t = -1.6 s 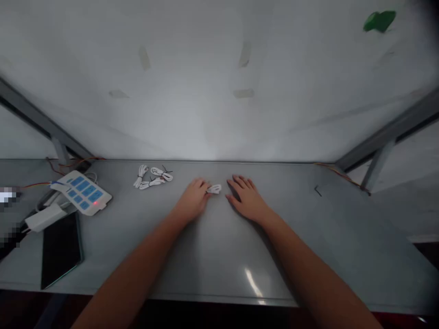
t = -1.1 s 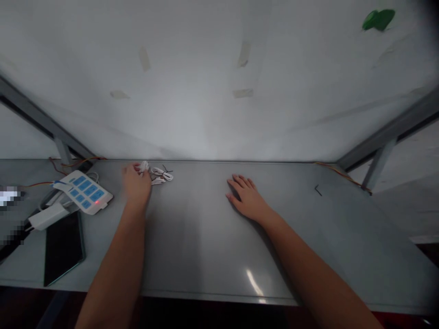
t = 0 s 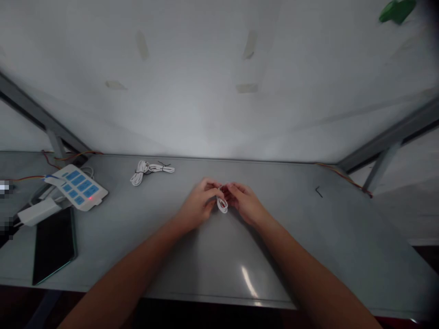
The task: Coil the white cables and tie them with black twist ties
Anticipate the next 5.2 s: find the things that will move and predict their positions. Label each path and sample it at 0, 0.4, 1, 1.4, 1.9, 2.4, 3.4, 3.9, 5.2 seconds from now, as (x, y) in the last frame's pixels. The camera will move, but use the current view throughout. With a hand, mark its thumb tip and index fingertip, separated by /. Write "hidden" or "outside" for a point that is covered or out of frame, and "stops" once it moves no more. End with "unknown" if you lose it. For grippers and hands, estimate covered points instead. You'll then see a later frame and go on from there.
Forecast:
white cable: (222, 204) (228, 202) (222, 189) (217, 202) (201, 186) (213, 192) (193, 182) (211, 190) (261, 177)
white cable: (163, 169) (163, 169) (163, 169) (163, 169) (163, 169) (163, 169) (163, 169) (163, 169) (213, 196)
black twist tie: hidden hidden (226, 190) (222, 196) (218, 194) (224, 193) (233, 181) hidden (273, 208)
left hand: (215, 199)/(223, 202) (218, 199)/(228, 197) (213, 185)/(203, 170) (233, 211)/(225, 184) (203, 181)/(203, 183) (223, 193)/(218, 198) (203, 180)/(196, 188) (215, 194)/(214, 189) (213, 188)/(216, 189)
right hand: (226, 183)/(220, 190) (222, 194)/(224, 196) (228, 189)/(229, 193) (223, 194)/(224, 198) (220, 197)/(222, 200) (223, 196)/(223, 200) (244, 189)/(245, 193) (240, 191)/(240, 180) (223, 199)/(217, 184)

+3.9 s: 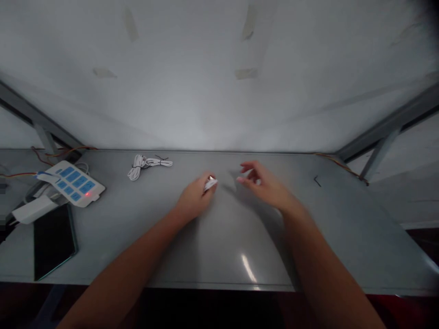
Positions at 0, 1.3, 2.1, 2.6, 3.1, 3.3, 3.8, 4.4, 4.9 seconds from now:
white cable: (211, 183) (261, 168) stops
white cable: (161, 162) (212, 188) (212, 187) (217, 187) (217, 191) (218, 189) (219, 194) (200, 188) (220, 189)
black twist tie: (161, 160) hidden (215, 188) (221, 184) (223, 187) (220, 185) (221, 187) (239, 179) (279, 207)
left hand: (215, 187)/(214, 182) (213, 180)/(215, 181) (216, 177)/(213, 178) (214, 174)/(216, 178) (230, 197)/(225, 175) (216, 176)/(216, 176) (233, 208)/(227, 174) (208, 169)/(207, 179) (224, 194)/(225, 188)
right hand: (240, 183)/(240, 172) (223, 191)/(216, 176) (218, 189)/(215, 190) (226, 185)/(223, 187) (224, 186)/(223, 190) (226, 184)/(224, 189) (224, 187)/(224, 191) (247, 181)/(247, 185) (232, 182)/(228, 177)

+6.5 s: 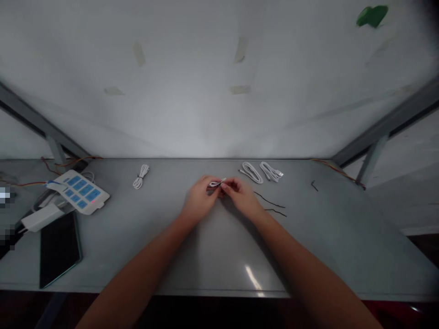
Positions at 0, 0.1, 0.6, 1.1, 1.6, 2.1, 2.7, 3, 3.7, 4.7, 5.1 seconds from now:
white cable: (215, 184) (216, 183) (223, 190) (215, 190) (219, 192) (218, 188) (217, 186) (216, 184) (229, 177) (250, 175) (250, 175)
white cable: (141, 176) (141, 176) (141, 176) (141, 176) (141, 176) (141, 176) (141, 176) (141, 176) (141, 176) (219, 185) (220, 185)
black twist tie: (220, 184) (222, 183) (226, 183) (226, 187) (223, 190) (219, 189) (222, 185) (232, 195) (267, 207) stops
black twist tie: (141, 177) (141, 177) (141, 177) (141, 177) (141, 177) (141, 177) (141, 177) (141, 177) (141, 177) (223, 183) (222, 184)
left hand: (220, 188)/(222, 183) (221, 188)/(222, 181) (222, 191)/(227, 188) (221, 185)/(223, 192) (219, 188)/(228, 184) (216, 189)/(219, 186) (215, 189)/(220, 180) (215, 190)/(218, 184) (188, 179)/(184, 171) (218, 195)/(224, 188) (216, 197)/(223, 195)
right hand: (220, 185)/(222, 187) (221, 185)/(223, 185) (222, 188)/(222, 189) (225, 189)/(224, 195) (225, 187)/(223, 192) (227, 188)/(223, 191) (235, 185)/(232, 188) (245, 191)/(247, 195) (234, 183)/(229, 181) (222, 184)/(225, 184) (224, 183)/(226, 184)

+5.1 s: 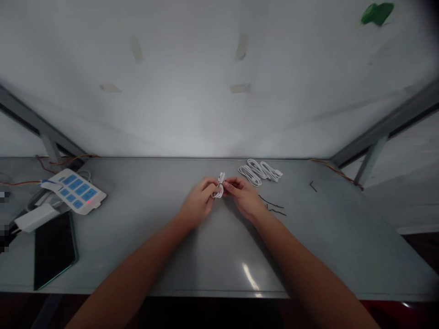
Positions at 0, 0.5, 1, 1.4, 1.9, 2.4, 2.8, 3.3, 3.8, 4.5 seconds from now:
white cable: (219, 186) (216, 192) (209, 194) (211, 191) (211, 192) (210, 199) (209, 198) (203, 189) (211, 189) (216, 190)
black twist tie: (222, 185) (218, 191) (210, 191) (216, 192) (214, 194) (215, 194) (223, 187) (275, 194) stops
left hand: (215, 197)/(222, 195) (217, 185)/(214, 184) (209, 183)/(211, 185) (214, 182)/(211, 184) (213, 182)/(211, 184) (219, 183)/(218, 188) (219, 185)/(216, 194) (212, 188)/(211, 184) (212, 185)/(212, 184) (218, 193)/(218, 190)
right hand: (223, 183)/(225, 183) (222, 189)/(222, 191) (224, 188)/(223, 192) (219, 187)/(221, 192) (215, 193)/(217, 194) (220, 196)/(214, 199) (231, 188)/(222, 190) (286, 194)/(284, 193) (235, 193)/(234, 187) (216, 194)/(218, 193)

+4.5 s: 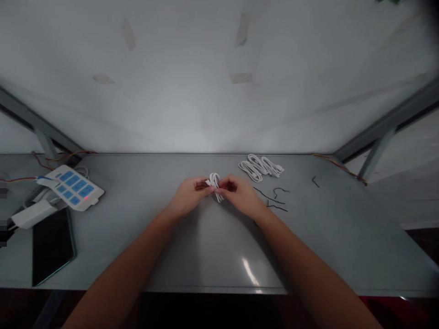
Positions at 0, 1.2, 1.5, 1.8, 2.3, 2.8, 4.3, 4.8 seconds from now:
white cable: (215, 186) (213, 188) (212, 187) (212, 187) (211, 190) (205, 192) (207, 189) (201, 186)
right hand: (215, 190)/(218, 189) (218, 188)/(218, 183) (216, 192)/(216, 184) (218, 196)/(220, 189) (220, 194)/(219, 192) (221, 200)/(212, 201) (226, 184)/(226, 191) (307, 163)/(301, 170)

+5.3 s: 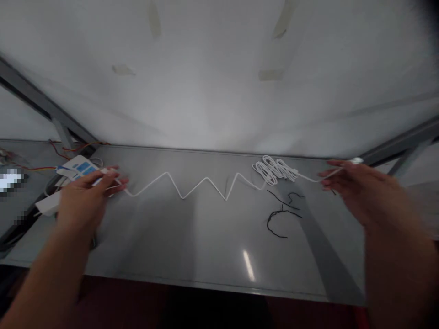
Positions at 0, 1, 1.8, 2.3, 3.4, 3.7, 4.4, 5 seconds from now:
white cable: (217, 187) (214, 175) (224, 182) (221, 179) (216, 182) (220, 184) (223, 188) (224, 194)
left hand: (116, 169)/(116, 175) (222, 187)/(225, 185) (192, 163)/(194, 166) (187, 164)/(178, 170) (207, 170)/(207, 173) (218, 177)/(218, 180) (220, 180)/(222, 185) (224, 186)/(229, 187)
right hand: (328, 161)/(318, 163) (230, 188)/(226, 184) (254, 172)/(251, 174) unknown

